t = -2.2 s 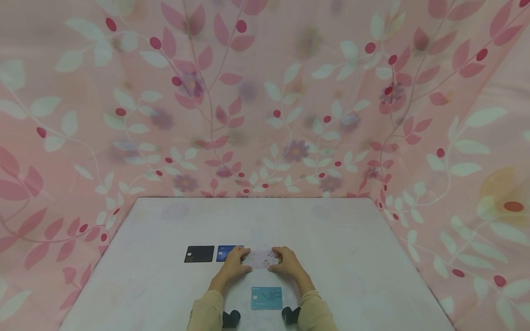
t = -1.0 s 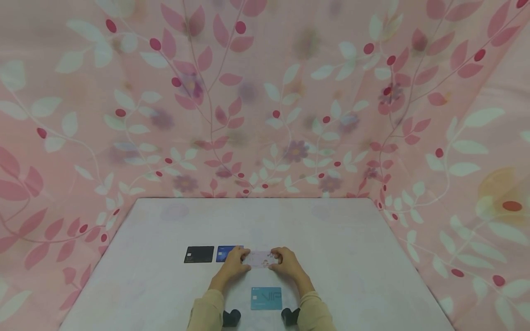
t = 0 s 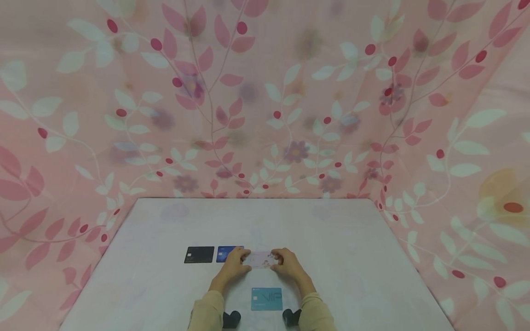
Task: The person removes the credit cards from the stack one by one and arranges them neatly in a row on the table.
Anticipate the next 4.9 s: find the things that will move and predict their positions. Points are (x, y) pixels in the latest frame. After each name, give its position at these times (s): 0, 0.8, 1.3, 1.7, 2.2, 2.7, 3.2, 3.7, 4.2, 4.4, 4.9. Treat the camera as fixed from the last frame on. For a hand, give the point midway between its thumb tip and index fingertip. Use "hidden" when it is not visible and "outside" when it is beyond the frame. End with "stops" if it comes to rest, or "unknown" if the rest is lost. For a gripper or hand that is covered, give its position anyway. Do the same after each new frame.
left hand: (249, 262) (248, 262) (249, 261) (248, 261) (249, 262) (248, 261) (248, 261) (242, 256) (241, 272) (246, 282) (253, 299)
right hand: (271, 261) (271, 261) (271, 261) (271, 261) (271, 261) (271, 261) (271, 260) (277, 262) (274, 282) (273, 291) (270, 302)

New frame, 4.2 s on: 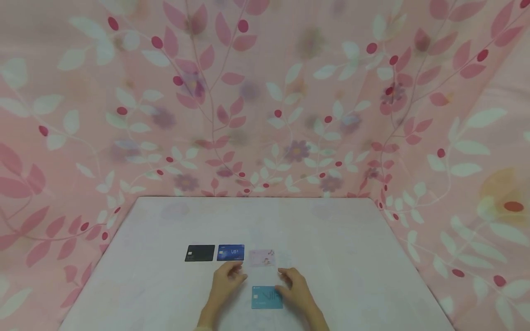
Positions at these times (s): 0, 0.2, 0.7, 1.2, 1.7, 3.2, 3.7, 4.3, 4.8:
teal VIP card: (267, 297) (267, 297) (267, 297) (267, 297) (267, 297) (269, 297) (270, 295) (275, 289) (283, 282)
left hand: (242, 271) (246, 281) (253, 297) (255, 298) (256, 298) (257, 298) (257, 298) (262, 292) (271, 284)
right hand: (275, 281) (274, 290) (271, 301) (275, 301) (275, 301) (274, 301) (276, 298) (282, 290) (289, 285)

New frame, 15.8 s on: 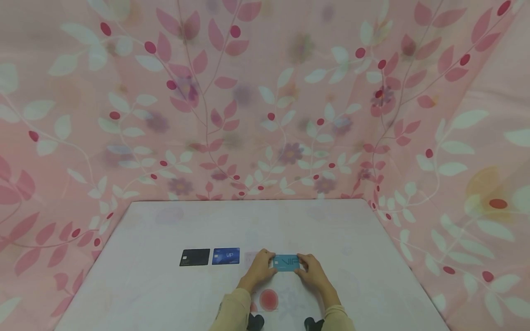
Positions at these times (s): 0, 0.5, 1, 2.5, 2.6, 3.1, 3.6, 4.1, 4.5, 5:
white card with red circles: (263, 301) (263, 301) (263, 301) (263, 301) (263, 301) (263, 300) (263, 300) (263, 300) (269, 295) (287, 282)
left hand: (274, 264) (275, 263) (271, 261) (255, 302) (255, 301) (253, 302) (253, 300) (253, 301) (258, 297) (277, 285)
right hand: (295, 265) (295, 264) (299, 267) (268, 304) (270, 304) (270, 304) (269, 305) (268, 302) (274, 295) (292, 283)

